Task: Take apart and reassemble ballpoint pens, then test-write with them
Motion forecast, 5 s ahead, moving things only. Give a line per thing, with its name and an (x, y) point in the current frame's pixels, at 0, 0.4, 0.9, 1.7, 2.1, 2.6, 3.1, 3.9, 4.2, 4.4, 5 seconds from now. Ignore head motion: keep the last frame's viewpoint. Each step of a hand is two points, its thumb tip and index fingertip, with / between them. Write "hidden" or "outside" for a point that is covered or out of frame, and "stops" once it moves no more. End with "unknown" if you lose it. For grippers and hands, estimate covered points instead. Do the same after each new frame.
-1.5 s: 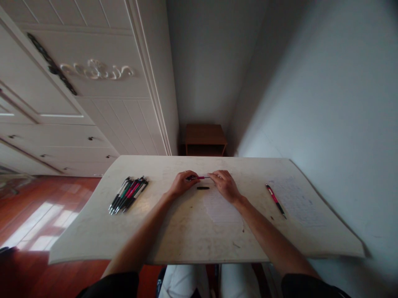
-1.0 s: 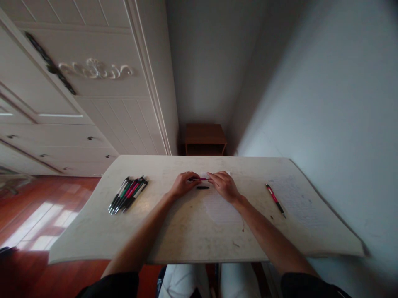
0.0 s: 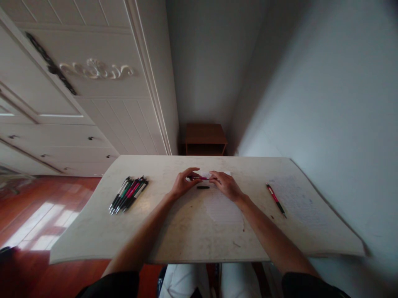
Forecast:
left hand: (202, 180)/(199, 170) (202, 183)/(202, 175) (206, 184)/(209, 180) (203, 177)/(203, 175) (203, 178)/(203, 175) (201, 178)/(202, 175) (203, 179)/(203, 176) (204, 181)/(205, 179) stops
right hand: (210, 181)/(207, 173) (211, 180)/(208, 171) (209, 181)/(206, 171) (218, 182)/(218, 182) (218, 186)/(217, 189) (219, 178)/(218, 179) (218, 179)/(216, 179) (216, 181)/(213, 180) (215, 182)/(212, 181) (215, 182)/(211, 181) (213, 184)/(210, 184)

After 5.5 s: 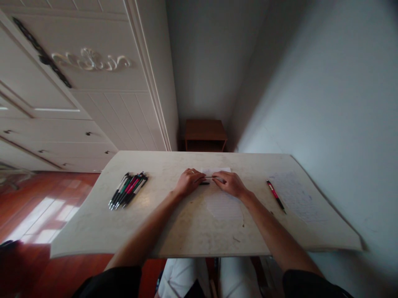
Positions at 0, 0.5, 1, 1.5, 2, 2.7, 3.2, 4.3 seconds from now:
purple ballpoint pen: (204, 177) (197, 168) (197, 168) (198, 170) (199, 172) (203, 176) stops
black pen grip section: (205, 183) (205, 183) (207, 179) (216, 168) (213, 171) (208, 176) stops
left hand: (206, 180)/(206, 177) (198, 170)/(199, 168) (198, 170)/(198, 168) (198, 172)/(198, 170) (200, 173)/(201, 171) (204, 179)/(205, 174) stops
right hand: (214, 180)/(211, 177) (210, 184)/(207, 179) (212, 179)/(210, 179) (223, 170)/(220, 168) (221, 172)/(216, 170) (214, 176)/(210, 175) (212, 176)/(210, 176) (211, 178)/(210, 180)

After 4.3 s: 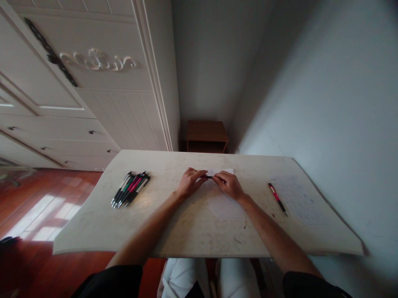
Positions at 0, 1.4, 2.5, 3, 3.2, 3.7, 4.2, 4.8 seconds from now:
purple ballpoint pen: (205, 177) (208, 169) stops
black pen grip section: (210, 177) (215, 171) stops
left hand: (207, 179)/(208, 172) (199, 166)/(199, 166) (198, 166)/(201, 169) (198, 164)/(200, 168) (201, 169)/(199, 166) (200, 167)/(200, 168) (199, 165)/(200, 168) (199, 165)/(200, 162)
right hand: (213, 178)/(212, 180) (220, 173)/(219, 176) stops

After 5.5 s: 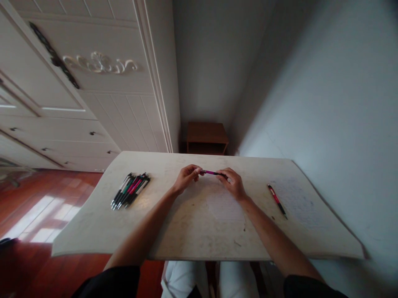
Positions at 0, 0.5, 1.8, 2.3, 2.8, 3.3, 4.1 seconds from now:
purple ballpoint pen: (210, 172) (211, 174) (203, 167) (205, 168) (207, 169) stops
black pen grip section: (217, 174) (218, 175) (212, 167) (214, 170) (215, 171) stops
left hand: (201, 170)/(202, 171) (203, 175)/(204, 172) (193, 164)/(193, 164) (195, 165)/(195, 165) (197, 166)/(197, 166) (200, 169)/(200, 168) (198, 167)/(199, 172)

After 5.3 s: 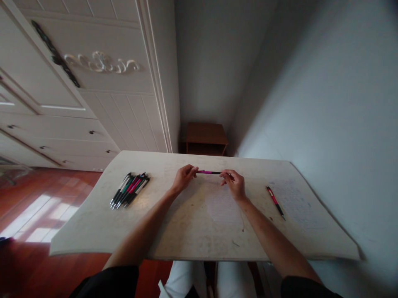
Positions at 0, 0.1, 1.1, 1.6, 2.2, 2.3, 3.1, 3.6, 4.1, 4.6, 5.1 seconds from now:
purple ballpoint pen: (209, 172) (209, 172) (209, 172) (210, 173) (209, 174) (208, 174) (189, 176) (191, 177) (192, 178) (193, 181) (192, 184)
black pen grip section: (216, 173) (217, 172) (217, 172) (217, 173) (216, 175) (216, 176) (193, 184) (197, 184) (196, 185) (196, 188) (195, 193)
left hand: (197, 167)/(196, 174) (199, 169)/(197, 173) (197, 168)/(197, 166) (200, 173)/(200, 172) (201, 173)/(200, 171) (201, 172)/(199, 171) (181, 157)/(186, 165) (184, 161)/(187, 162) (186, 163)/(190, 160) (188, 166)/(194, 160) (189, 168)/(197, 161)
right hand: (222, 174)/(222, 173) (223, 173)/(222, 173) (223, 173)/(223, 173) (223, 172)/(222, 173) (220, 173)/(220, 180) (220, 173)/(220, 182) (220, 175)/(217, 182) (218, 177)/(216, 185) stops

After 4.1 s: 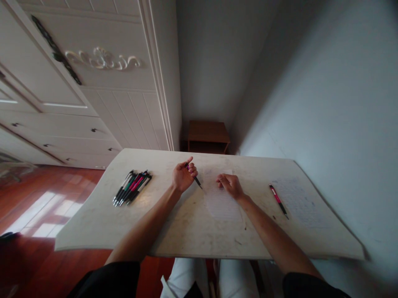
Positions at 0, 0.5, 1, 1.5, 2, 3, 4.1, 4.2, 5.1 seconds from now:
purple ballpoint pen: (194, 176) (195, 179) (195, 182) (193, 180) (194, 181) (195, 176) (211, 180) (230, 174) (226, 168)
black pen grip section: (198, 183) (199, 186) (198, 191) (197, 189) (198, 189) (200, 185) (213, 191) (218, 178) (219, 169)
left hand: (188, 162)/(192, 159) (190, 164)/(196, 158) (191, 166)/(199, 159) (190, 165)/(197, 158) (189, 166)/(197, 158) (188, 162)/(196, 157) (204, 172)/(207, 164) (204, 170)/(206, 164) (209, 178)/(210, 176)
right hand: (219, 176)/(217, 184) (218, 177)/(217, 184) (218, 176)/(217, 184) (218, 176)/(217, 184) (218, 176)/(217, 184) (218, 176)/(217, 184) (210, 184)/(211, 183) (219, 176)/(222, 176) (219, 168)/(217, 170)

